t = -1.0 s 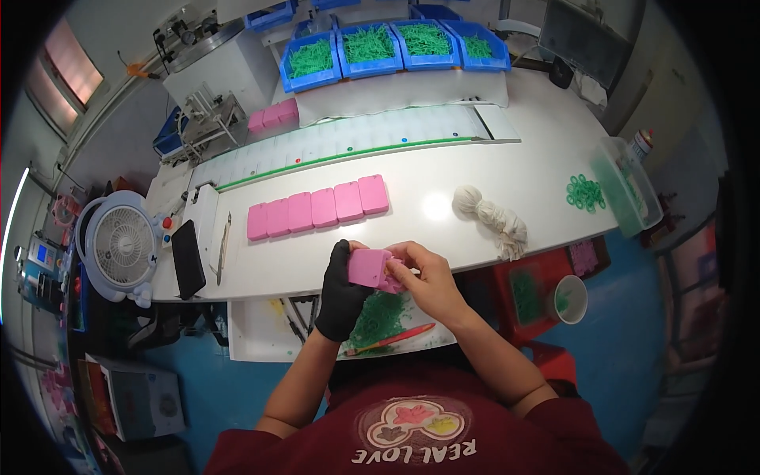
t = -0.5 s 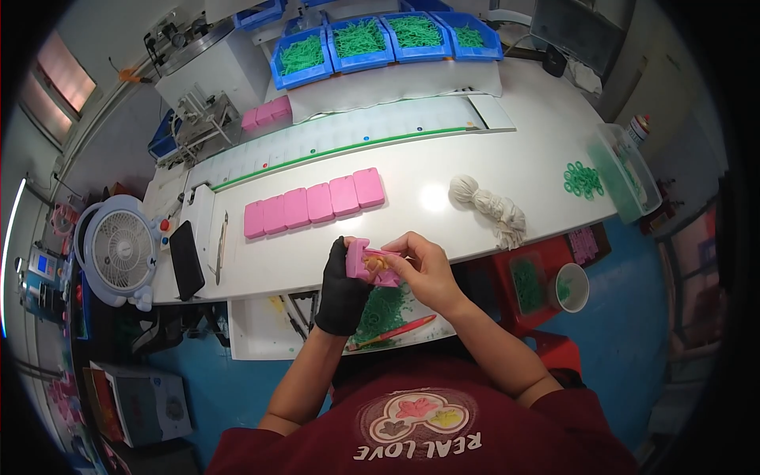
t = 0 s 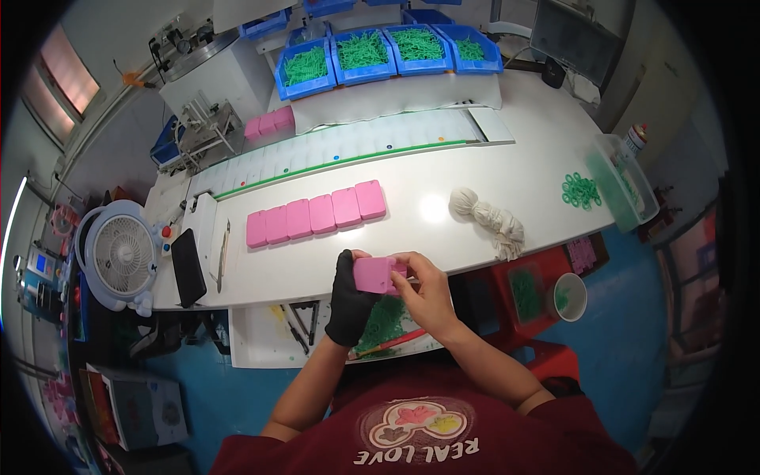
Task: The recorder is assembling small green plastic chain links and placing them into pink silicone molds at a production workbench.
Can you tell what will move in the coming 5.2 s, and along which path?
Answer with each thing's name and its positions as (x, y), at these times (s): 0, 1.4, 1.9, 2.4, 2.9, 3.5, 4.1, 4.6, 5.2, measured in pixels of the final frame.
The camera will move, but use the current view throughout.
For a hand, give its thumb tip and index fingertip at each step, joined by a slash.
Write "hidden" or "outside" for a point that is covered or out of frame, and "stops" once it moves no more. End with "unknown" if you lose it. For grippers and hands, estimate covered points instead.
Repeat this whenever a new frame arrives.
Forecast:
pink silicone mold: (376, 274) (382, 288) (403, 170) (342, 115) (240, 169) stops
pink silicone mold: (370, 199) (370, 199) (370, 199) (370, 199) (370, 199) (375, 256) (389, 263) (406, 268) (394, 280)
left hand: (384, 276)/(370, 259) (395, 315)/(382, 267) (390, 245)/(397, 197) (349, 160)/(340, 134) (378, 206)/(361, 172) (389, 279)/(372, 232) (391, 281)/(377, 264) (398, 275)/(394, 260) (406, 302)/(383, 256)
right hand: (394, 273)/(390, 261) (389, 290)/(391, 273) (412, 243)/(413, 230) (432, 245)/(434, 238) (431, 234)/(432, 230) (408, 257)/(397, 261) (397, 266)/(392, 256) (405, 264)/(400, 265) (405, 266)/(386, 271)

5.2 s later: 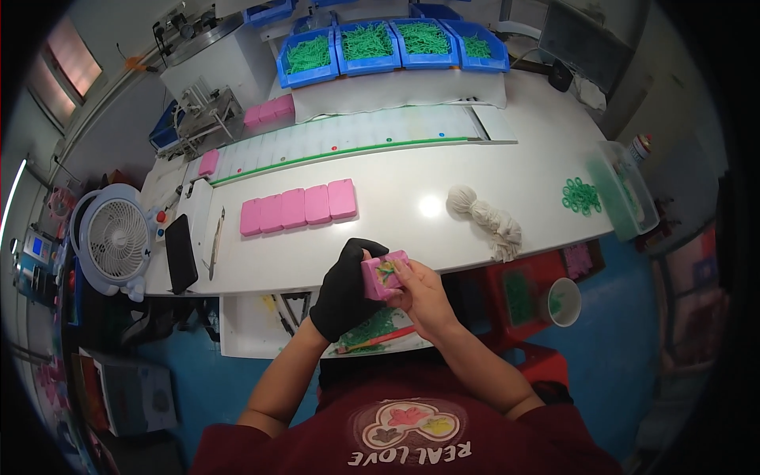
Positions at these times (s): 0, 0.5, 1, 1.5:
pink silicone mold: (386, 275) (371, 278) (371, 291) (349, 284)
left hand: (398, 298)/(377, 251) (382, 297)/(365, 257) (381, 307)/(365, 273) (364, 307)/(342, 266)
right hand: (398, 262)/(379, 266) (391, 275)/(387, 279) (388, 286)/(389, 293) (380, 298)/(387, 301)

